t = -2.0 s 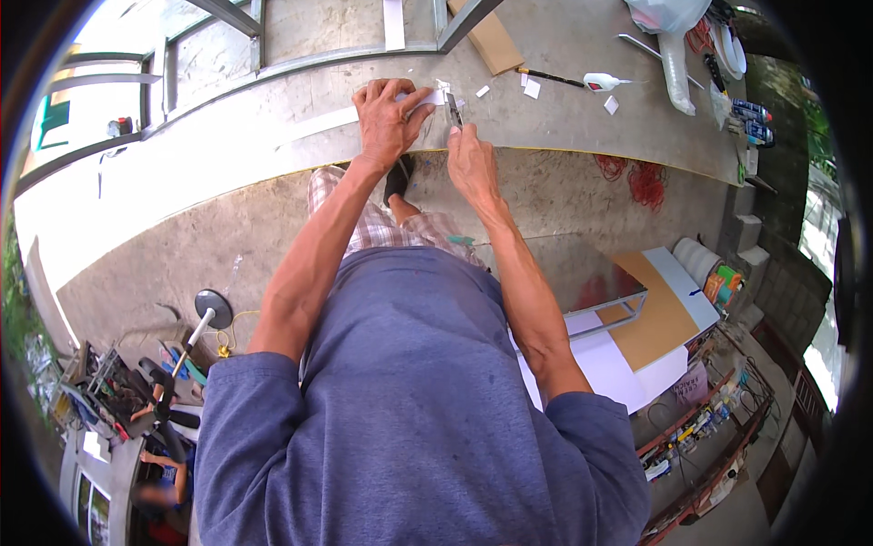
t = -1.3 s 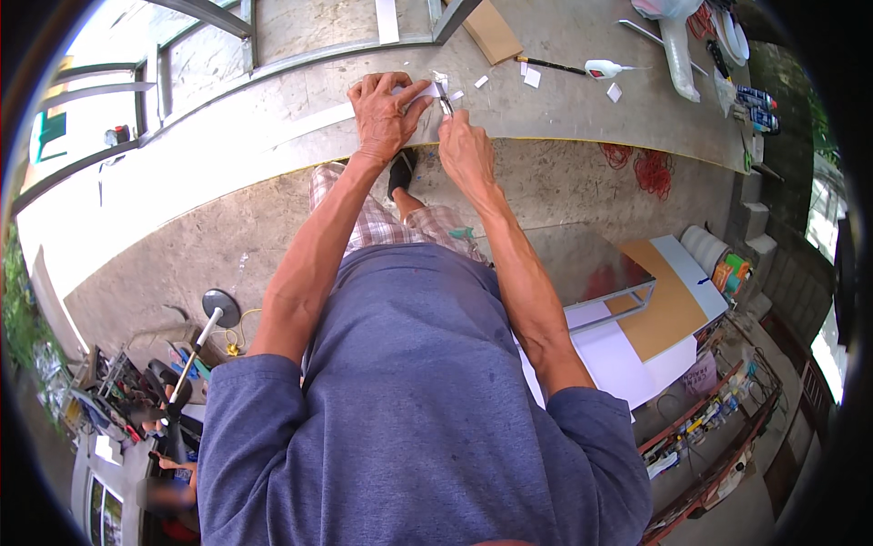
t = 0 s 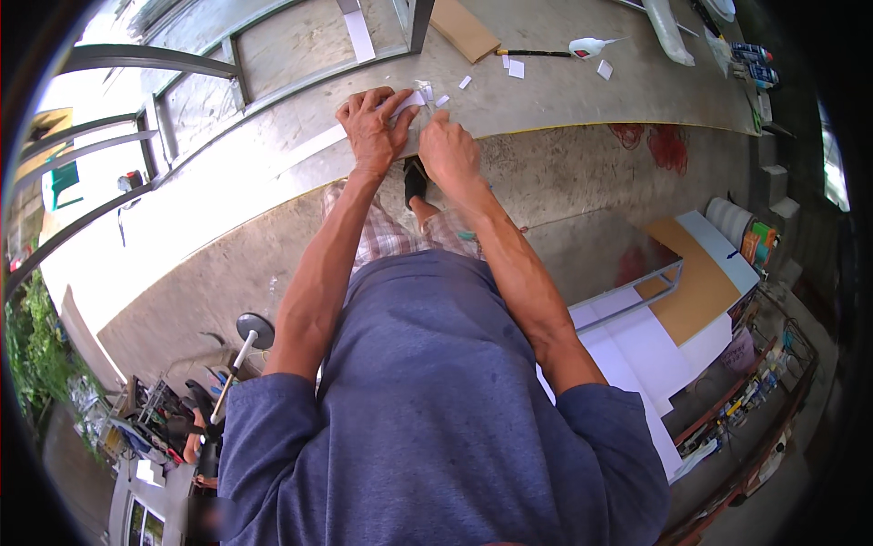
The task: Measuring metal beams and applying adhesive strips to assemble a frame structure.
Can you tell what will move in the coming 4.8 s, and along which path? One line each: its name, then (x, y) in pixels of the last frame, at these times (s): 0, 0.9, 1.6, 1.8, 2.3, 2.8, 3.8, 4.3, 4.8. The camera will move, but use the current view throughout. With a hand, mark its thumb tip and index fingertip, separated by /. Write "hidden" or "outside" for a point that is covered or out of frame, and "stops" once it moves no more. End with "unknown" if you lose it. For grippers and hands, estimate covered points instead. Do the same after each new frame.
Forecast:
metal utility knife: (431, 105) (432, 105) (436, 114) (441, 127) (512, 84) (510, 80) (520, 92) stops
small white strip piece: hidden hidden hidden hidden (423, 82) (399, 60) (353, 24) stops
left hand: (415, 108)/(410, 93) (417, 110)/(413, 95) (418, 110)/(414, 95) (415, 108)/(411, 93) (412, 112)/(412, 90) (446, 111)/(432, 99) (366, 20)/(346, 30) (357, 24)/(341, 25) (369, 20)/(346, 22)
right hand: (430, 133)/(441, 130) (423, 134)/(440, 130) (429, 139)/(444, 139) (438, 147)/(451, 149) (509, 100)/(522, 102) (505, 114)/(513, 96) (631, 77)/(632, 69) (603, 73)/(614, 62) (602, 71)/(608, 60)

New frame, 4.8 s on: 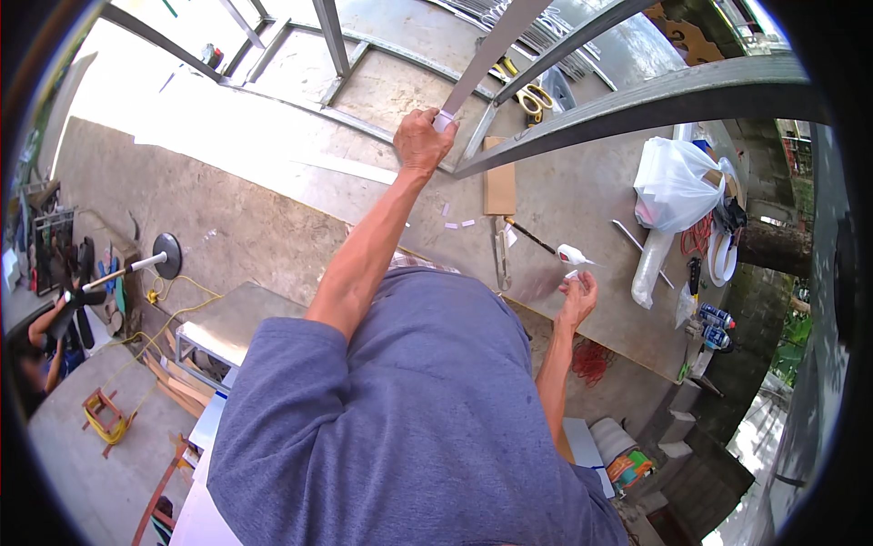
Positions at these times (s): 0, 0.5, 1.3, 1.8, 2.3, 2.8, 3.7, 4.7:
white glue bottle: (572, 255) (572, 255) (572, 255) (572, 255) (572, 255) (574, 257) (460, 266) (446, 152)
left hand: (453, 125)/(439, 112) (452, 123)/(440, 113) (451, 121)/(438, 116) (457, 126)/(433, 108) (433, 111)/(416, 88) (434, 113)/(420, 86) (442, 120)/(439, 95) (445, 125)/(438, 97)
right hand: (573, 276)/(585, 271) (573, 276)/(584, 271) (570, 279)/(580, 273) (571, 273)/(581, 267) (562, 271)/(580, 263) (556, 263)/(573, 253) (447, 276)/(465, 266) (443, 182)/(456, 180)

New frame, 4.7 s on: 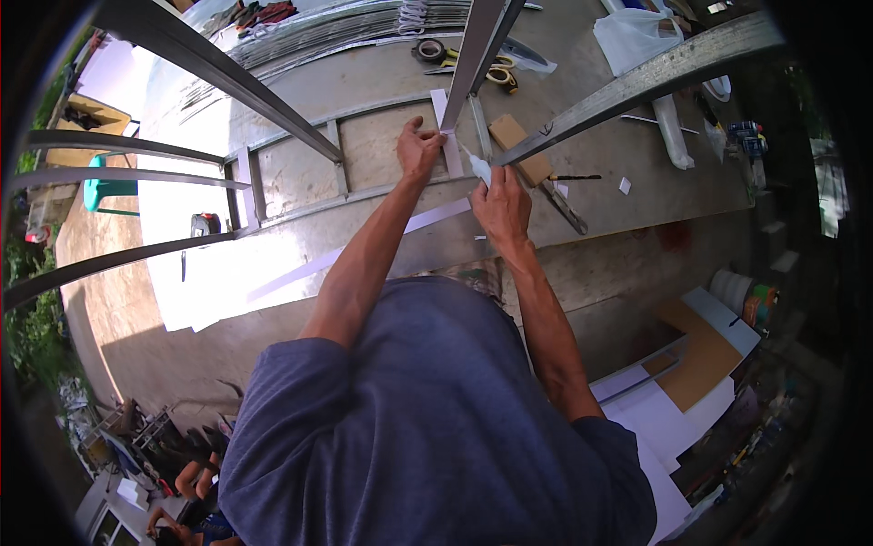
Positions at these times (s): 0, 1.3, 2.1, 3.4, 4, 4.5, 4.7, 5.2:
white glue bottle: (482, 169) (476, 165) (481, 163) (479, 173) (484, 170) (487, 212) (512, 242) (570, 233)
small white strip piece: (502, 205) (502, 205) (502, 205) (502, 205) (502, 205) (502, 205) (502, 205) (439, 202)
left hand: (442, 137)/(417, 119) (435, 145)/(426, 130) (437, 145)/(430, 131) (432, 143)/(429, 133) (432, 142)/(427, 132) (439, 201)/(438, 192) (451, 236)/(460, 221) (489, 216)/(498, 209)
right hand: (484, 186)/(493, 178) (481, 183)/(489, 179) (486, 179)/(493, 174) (482, 187)/(489, 176) (485, 185)/(494, 178) (494, 221)/(499, 207) (518, 252)/(508, 234) (581, 247)/(566, 222)

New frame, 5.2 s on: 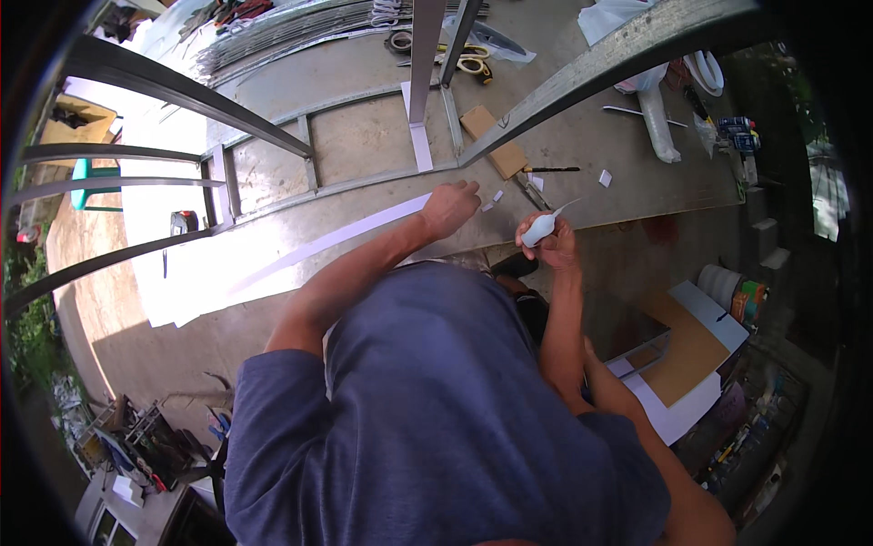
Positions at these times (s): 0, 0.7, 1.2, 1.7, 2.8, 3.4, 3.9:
white glue bottle: (540, 228) (456, 243) (350, 249) (323, 243) (327, 226) (327, 228) (320, 224)
small white strip piece: (405, 197) (317, 200) (221, 192) (222, 201) (216, 191) stops
left hand: (461, 209)/(471, 202) (323, 203)/(321, 194) (236, 195)/(235, 190) (236, 201)/(229, 194) (255, 199)/(235, 186) (253, 199)/(232, 186) (243, 196)/(229, 187)
right hand: (553, 242)/(537, 216) (472, 251)/(449, 239) (361, 260)/(346, 241) (333, 253)/(319, 239) (334, 236)/(325, 220) (333, 237)/(324, 222) (324, 233)/(318, 218)

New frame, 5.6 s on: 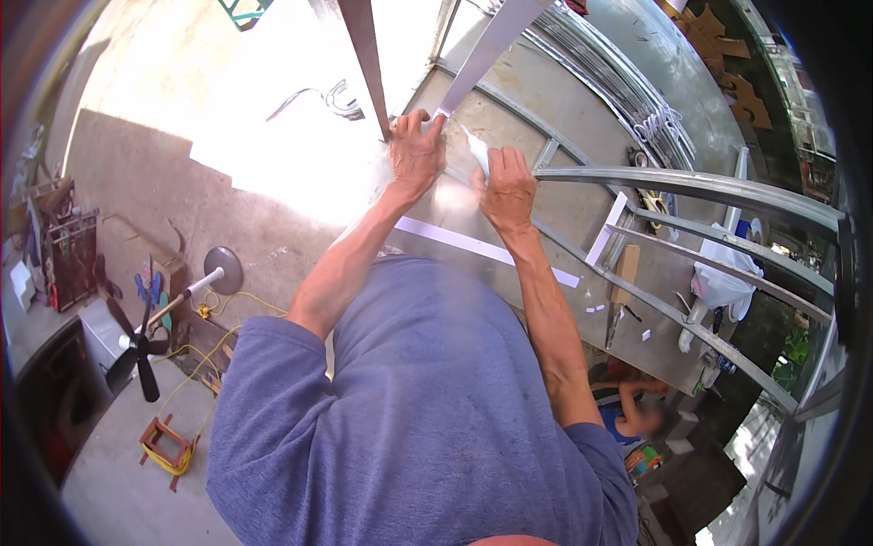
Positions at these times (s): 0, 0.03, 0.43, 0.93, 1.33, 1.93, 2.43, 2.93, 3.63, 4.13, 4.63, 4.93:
white glue bottle: (480, 153) (480, 153) (479, 154) (486, 160) (476, 160) (473, 161) (478, 164) (498, 208) (590, 329) (604, 326) (612, 334) (612, 334)
left hand: (438, 140)/(444, 120) (438, 140)/(444, 120) (438, 142)/(443, 122) (418, 177)/(421, 161) (386, 193)/(386, 183) (388, 193)/(388, 182) (389, 194)/(389, 184) (391, 206)/(387, 204) (458, 235)/(466, 229) (475, 262)/(478, 251) (439, 227)/(427, 207) (341, 119)/(302, 95)
right hand: (483, 172)/(491, 165) (483, 172)/(491, 165) (483, 175)/(491, 167) (488, 179)/(497, 174) (479, 179)/(489, 175) (478, 180)/(485, 176) (482, 183)/(490, 180) (494, 219)/(503, 200) (575, 319)/(583, 318) (591, 316)/(598, 316) (622, 341)/(623, 336) (686, 346)/(689, 324)

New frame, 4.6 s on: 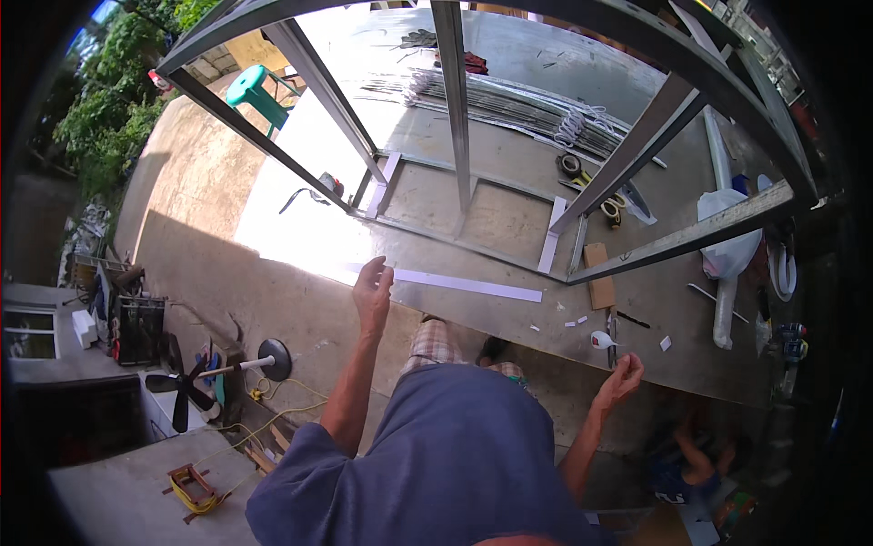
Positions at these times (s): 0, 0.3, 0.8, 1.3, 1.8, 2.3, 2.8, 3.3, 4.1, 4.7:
welded metal frame: (457, 116) (457, 116) (460, 113) (455, 121) (464, 129) (489, 147) (496, 197) (441, 257) (335, 235) (350, 196)
left hand: (387, 269)/(379, 257) (294, 196)/(277, 187) (287, 157)/(286, 148) (303, 108)/(305, 103) (338, 141)/(331, 135) (586, 297)/(582, 270) (514, 301)/(548, 303) (386, 340)/(445, 337) (259, 307)/(303, 308) (354, 437)/(309, 392)
right hand: (627, 355)/(629, 350) (671, 308)/(670, 286) (649, 264)/(650, 245) (609, 297)/(619, 280) (652, 280)/(648, 259) (670, 174)/(642, 158) (666, 205)/(634, 199) (627, 290)/(592, 270) (457, 305)/(447, 278) (435, 16)/outside

